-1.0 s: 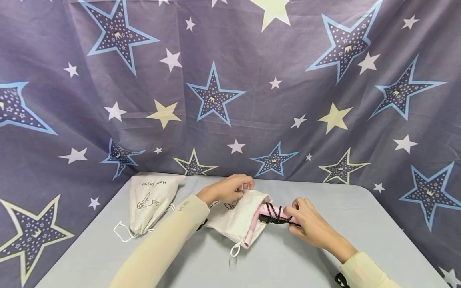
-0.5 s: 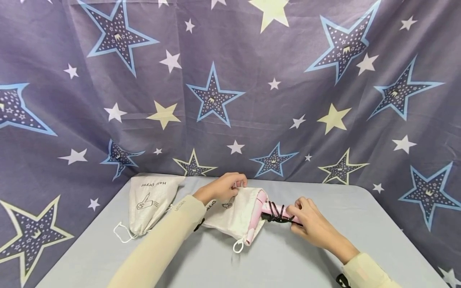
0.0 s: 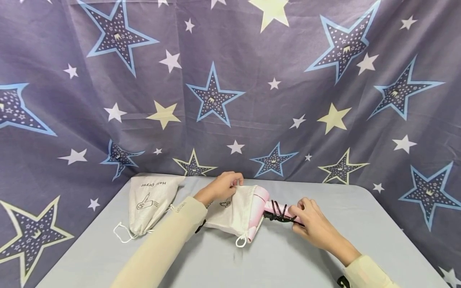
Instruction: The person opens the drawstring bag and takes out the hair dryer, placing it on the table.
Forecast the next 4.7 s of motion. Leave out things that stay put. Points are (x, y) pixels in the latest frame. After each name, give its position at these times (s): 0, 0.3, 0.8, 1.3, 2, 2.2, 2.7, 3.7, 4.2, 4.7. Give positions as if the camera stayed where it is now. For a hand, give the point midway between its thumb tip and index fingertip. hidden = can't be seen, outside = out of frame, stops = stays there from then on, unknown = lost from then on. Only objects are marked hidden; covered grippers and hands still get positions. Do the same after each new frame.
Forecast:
pink hair dryer: (267, 207) (270, 205) (271, 205) (271, 204) (278, 204) (284, 202) (303, 195) (351, 190) (353, 192) (354, 193)
left hand: (231, 185) (229, 185) (236, 201) (233, 225) (229, 228) (229, 230) (229, 234) stops
right hand: (289, 220) (292, 219) (293, 218) (292, 217) (300, 217) (305, 217) (321, 212) (353, 207) stops

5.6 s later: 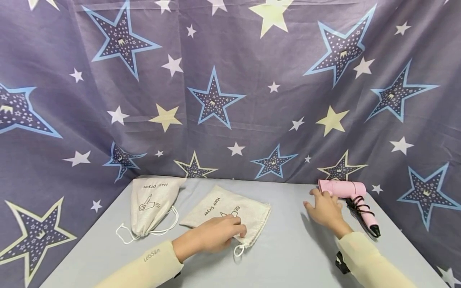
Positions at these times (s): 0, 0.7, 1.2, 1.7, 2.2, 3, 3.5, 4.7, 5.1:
beige drawstring bag: (229, 213) (228, 213) (228, 213) (228, 213) (230, 213) (246, 209) (261, 207) (288, 212) (293, 213)
left hand: (230, 236) (235, 237) (234, 238) (234, 238) (237, 237) (253, 233) (263, 231) (251, 218) (224, 211)
right hand: (300, 197) (266, 199) (252, 207) (249, 210) (253, 209) (272, 208) (285, 208) (310, 211) (315, 213)

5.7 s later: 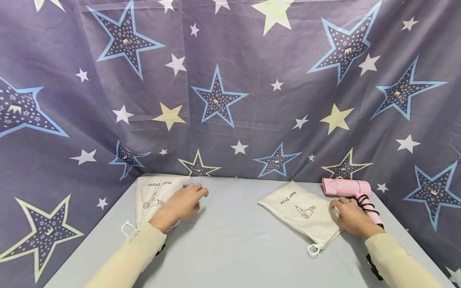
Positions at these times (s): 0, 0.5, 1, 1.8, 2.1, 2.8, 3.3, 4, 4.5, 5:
beige drawstring bag: (304, 213) (311, 214) stops
beige drawstring bag: (156, 202) (156, 202) (156, 202) (157, 201) (160, 201) (168, 201) (176, 201) (191, 201) (203, 201) (212, 201)
left hand: (196, 199) (175, 192) (163, 193) (164, 197) (167, 197) (176, 196) (185, 195) (200, 195) (212, 196) (221, 196)
right hand: (328, 212) (334, 213) (336, 215) (336, 213) (336, 211) (323, 208) (304, 205) (281, 206) (262, 206) (244, 208)

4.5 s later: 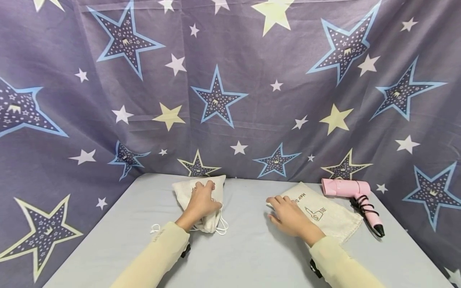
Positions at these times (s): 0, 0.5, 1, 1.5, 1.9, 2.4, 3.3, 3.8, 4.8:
beige drawstring bag: (202, 202) (212, 202) (218, 202) (222, 203) (224, 204) (226, 204) (231, 204) (229, 204) (229, 198)
left hand: (211, 196) (221, 197) (228, 197) (232, 197) (235, 197) (221, 198) (218, 197) (223, 215) (230, 208)
right hand: (261, 206) (244, 208) (237, 209) (237, 212) (235, 216) (235, 218) (243, 217) (241, 221) (239, 204)

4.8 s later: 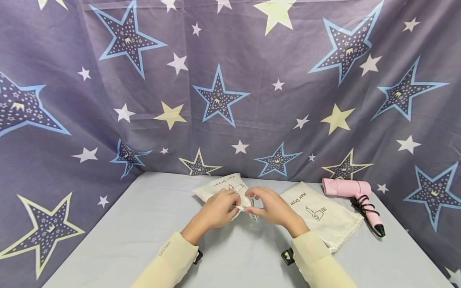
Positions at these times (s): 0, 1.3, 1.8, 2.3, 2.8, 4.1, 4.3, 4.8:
beige drawstring bag: (230, 197) (237, 194) stops
left hand: (231, 207) (233, 189) (233, 190) (232, 190) (232, 192) (233, 191) (232, 191) (234, 195)
right hand: (240, 203) (243, 187) (243, 188) (243, 188) (246, 186) stops

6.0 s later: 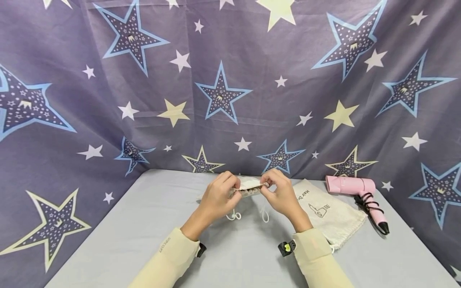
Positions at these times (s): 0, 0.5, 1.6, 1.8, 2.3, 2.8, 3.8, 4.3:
beige drawstring bag: (246, 189) (246, 189) (247, 190) (247, 191) (248, 190) (248, 192) (242, 198) (239, 202)
left hand: (230, 188) (228, 187) (222, 184) (221, 186) (219, 190) (226, 195) (231, 205) (236, 219)
right hand: (257, 184) (259, 184) (264, 184) (266, 184) (269, 184) (270, 185) (270, 200) (269, 208)

